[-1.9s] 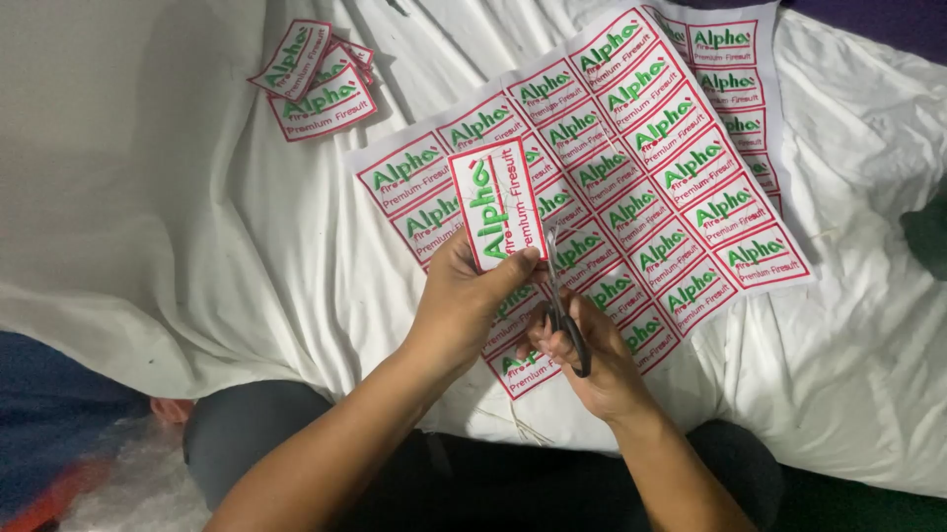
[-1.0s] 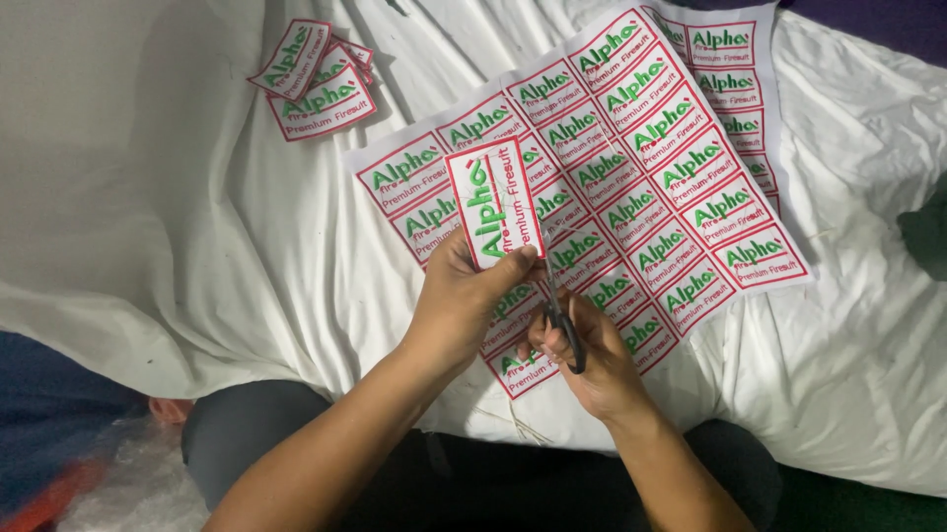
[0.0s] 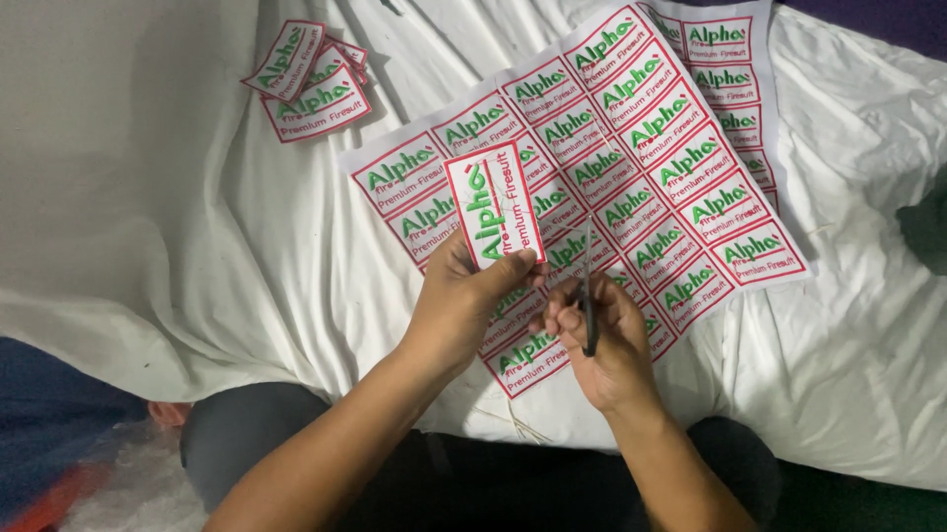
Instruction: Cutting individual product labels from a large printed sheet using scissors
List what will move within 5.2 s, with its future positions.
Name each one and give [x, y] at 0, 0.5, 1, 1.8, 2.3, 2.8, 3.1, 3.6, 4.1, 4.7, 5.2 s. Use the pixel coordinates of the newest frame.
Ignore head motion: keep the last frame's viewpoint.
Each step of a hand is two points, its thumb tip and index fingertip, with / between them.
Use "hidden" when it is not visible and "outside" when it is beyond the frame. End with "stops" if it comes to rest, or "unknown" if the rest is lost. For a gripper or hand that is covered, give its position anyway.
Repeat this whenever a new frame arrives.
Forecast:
red-bordered Alpha label: [496, 210] [545, 248] [583, 277] [575, 259] [562, 258] [557, 254] [540, 226] [508, 206] [503, 206] stops
black-handled scissors: [587, 293] [611, 285] [650, 277] [646, 273] [631, 283] [644, 281] [633, 279] [571, 310] [568, 311] [563, 307] [562, 306]
left hand: [541, 259]/[539, 244] [573, 294]/[570, 284] [584, 316]/[582, 317] [565, 272]/[557, 254] [565, 262]/[550, 231] [573, 275]/[554, 229] [574, 271]/[555, 236] [542, 256]/[525, 215] [543, 256]/[522, 217] [535, 255]/[513, 219] [536, 253]/[512, 220]
right hand: [560, 311]/[577, 308] [572, 296]/[604, 300] [612, 281]/[645, 294] [607, 281]/[632, 285] [589, 288]/[618, 295] [606, 286]/[633, 289] [594, 295]/[615, 298] [571, 346]/[554, 333] [569, 350]/[554, 339] [551, 340]/[553, 343] [554, 340]/[555, 346]

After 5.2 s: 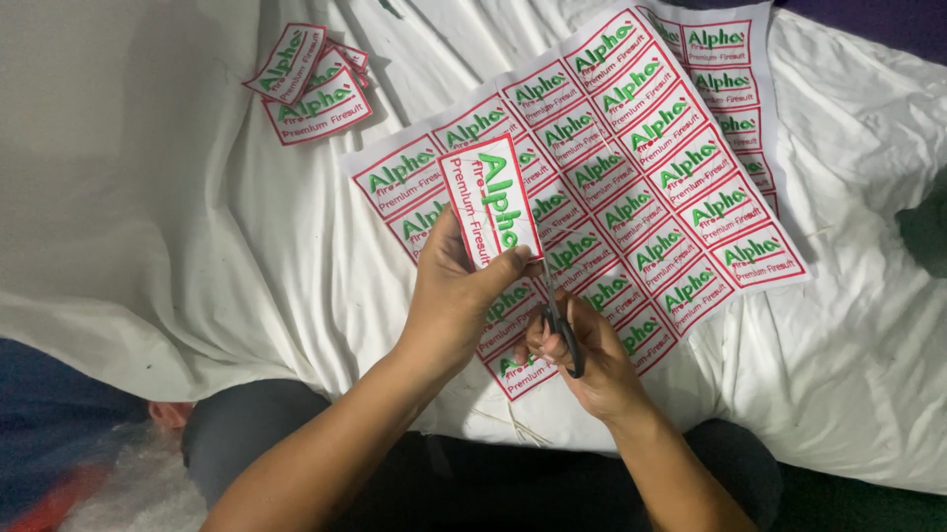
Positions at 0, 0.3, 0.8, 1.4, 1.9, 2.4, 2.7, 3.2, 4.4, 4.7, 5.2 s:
red-bordered Alpha label: [491, 205] [490, 205] [490, 205] [493, 205] [496, 211] [497, 212] [496, 211] [495, 211] [507, 221] stops
left hand: [528, 253]/[505, 220] [528, 253]/[505, 220] [529, 253]/[506, 219] [531, 253]/[510, 217] [530, 258]/[513, 223] [531, 259]/[515, 221] [530, 258]/[511, 221] [529, 260]/[511, 220] [546, 274]/[531, 241] [542, 270]/[532, 241] [541, 264]/[537, 242]

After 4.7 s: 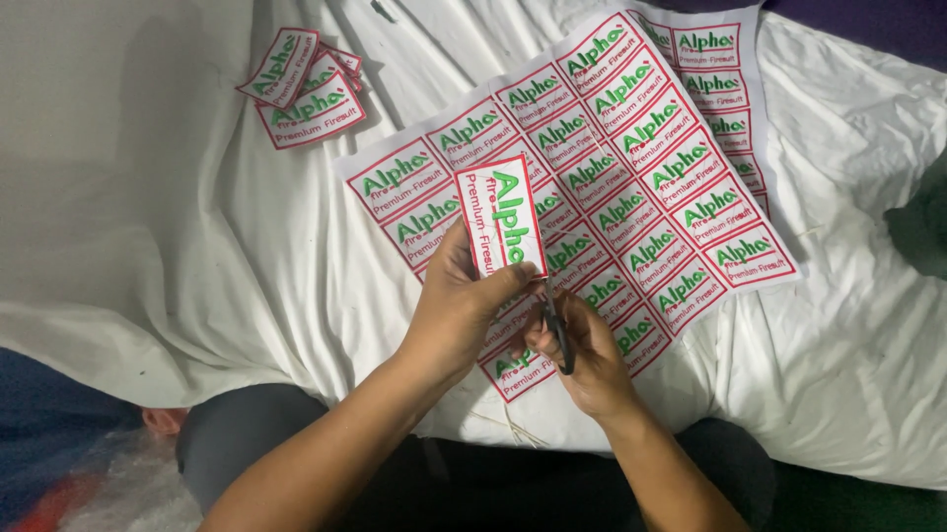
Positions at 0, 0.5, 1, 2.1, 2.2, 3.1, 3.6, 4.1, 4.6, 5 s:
red-bordered Alpha label: [502, 223] [501, 224] [508, 227] [526, 265] [516, 258] [465, 248] stops
black-handled scissors: [552, 307] [551, 307] [565, 296] [620, 289] [621, 286] [543, 311] stops
left hand: [536, 270]/[526, 241] [535, 265]/[531, 242] [530, 260]/[531, 247] [566, 278]/[555, 275] [560, 272]/[548, 269] [523, 249]/[506, 235] [517, 251]/[501, 237] stops
right hand: [534, 335]/[542, 338] [535, 330]/[546, 338] [546, 321]/[557, 330] [583, 292]/[616, 302] [583, 290]/[611, 300] [534, 345]/[538, 348] [524, 344]/[530, 354] [522, 345]/[534, 357] [515, 347]/[530, 356] [514, 340]/[529, 338]

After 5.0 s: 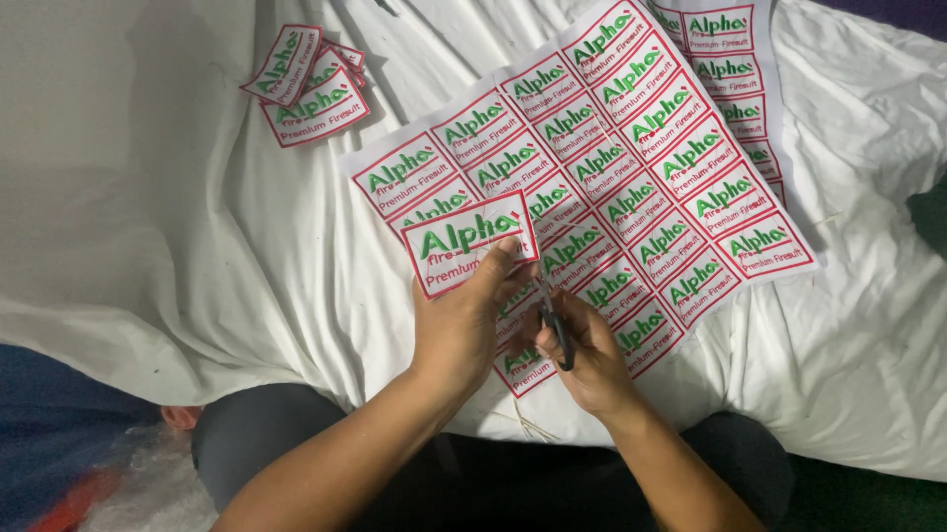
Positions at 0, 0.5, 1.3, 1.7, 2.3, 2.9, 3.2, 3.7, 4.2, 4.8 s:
red-bordered Alpha label: [471, 244] [469, 244] [472, 248] [475, 250] [479, 250] [484, 247] [508, 271] [551, 316] [542, 283] [527, 284]
black-handled scissors: [549, 303] [548, 304] [549, 306] [549, 304] [552, 304] [559, 304] [581, 299] [658, 298] [611, 303] [575, 322]
left hand: [521, 247]/[505, 230] [519, 246]/[501, 229] [514, 245]/[497, 228] [524, 253]/[506, 237] [523, 254]/[508, 243] [536, 249]/[520, 244] [541, 264]/[526, 253] [581, 304]/[580, 274] [564, 284]/[567, 267] [551, 265]/[559, 259]
right hand: [519, 333]/[535, 330] [517, 336]/[532, 341] [518, 339]/[533, 343] [515, 332]/[533, 336] [524, 331]/[539, 337] [531, 327]/[542, 333] [578, 324]/[566, 327] [597, 311]/[639, 305] [573, 308]/[620, 310] [568, 350]/[558, 339]

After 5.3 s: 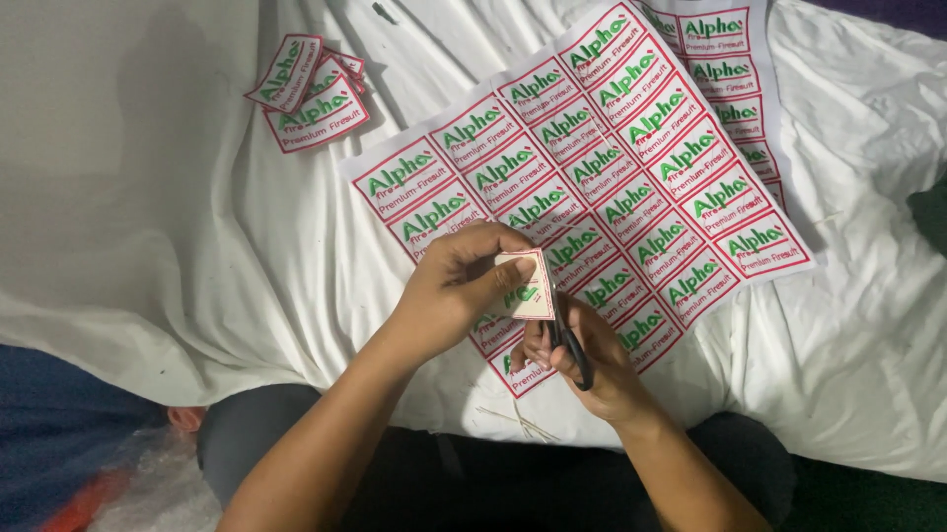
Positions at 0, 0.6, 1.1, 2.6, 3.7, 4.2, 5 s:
red-bordered Alpha label: [513, 285] [513, 284] [513, 282] [522, 281] [578, 261] [500, 200] [469, 199]
black-handled scissors: [562, 325] [558, 324] [561, 325] [589, 292] [638, 320] [628, 304] [613, 279]
left hand: [535, 267]/[546, 266] [531, 264]/[545, 265] [529, 264]/[544, 264] [533, 267]/[544, 264] [564, 281]/[559, 226] [511, 239]/[474, 218] [494, 229]/[482, 216]
right hand: [552, 350]/[541, 345] [546, 346]/[544, 348] [548, 344]/[546, 349] [562, 314]/[574, 313] [598, 310]/[647, 319] unknown

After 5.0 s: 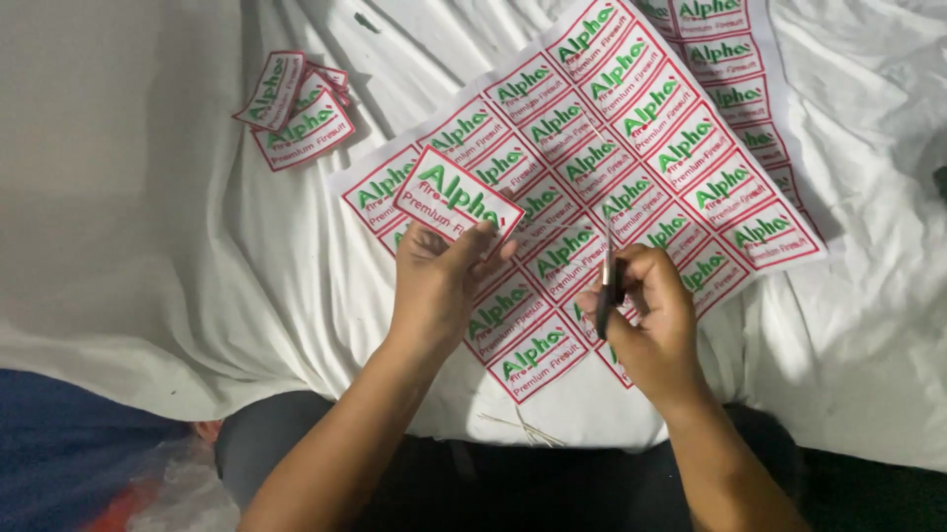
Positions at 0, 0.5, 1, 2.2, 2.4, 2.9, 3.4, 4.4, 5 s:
red-bordered Alpha label: [460, 202] [476, 210] [489, 224] [518, 237] [549, 256] [548, 253] [543, 252] [547, 256] [540, 251]
black-handled scissors: [608, 278] [564, 261] [563, 259] [609, 255] [608, 262] [597, 249] [580, 261] [577, 264] [618, 261]
left hand: [487, 231]/[475, 219] [497, 239]/[495, 235] [508, 260]/[512, 258] [534, 269]/[538, 266] [556, 284]/[559, 277] [552, 278]/[523, 235] [554, 282]/[541, 252] [553, 285]/[548, 253] [551, 277]/[554, 243]
right hand: [580, 305]/[616, 290] [563, 293]/[606, 274] [561, 286]/[610, 279] [575, 277]/[630, 259] [578, 273]/[635, 254] [583, 273]/[633, 252] [585, 278]/[626, 263] [586, 278]/[623, 262] [592, 274]/[644, 256]

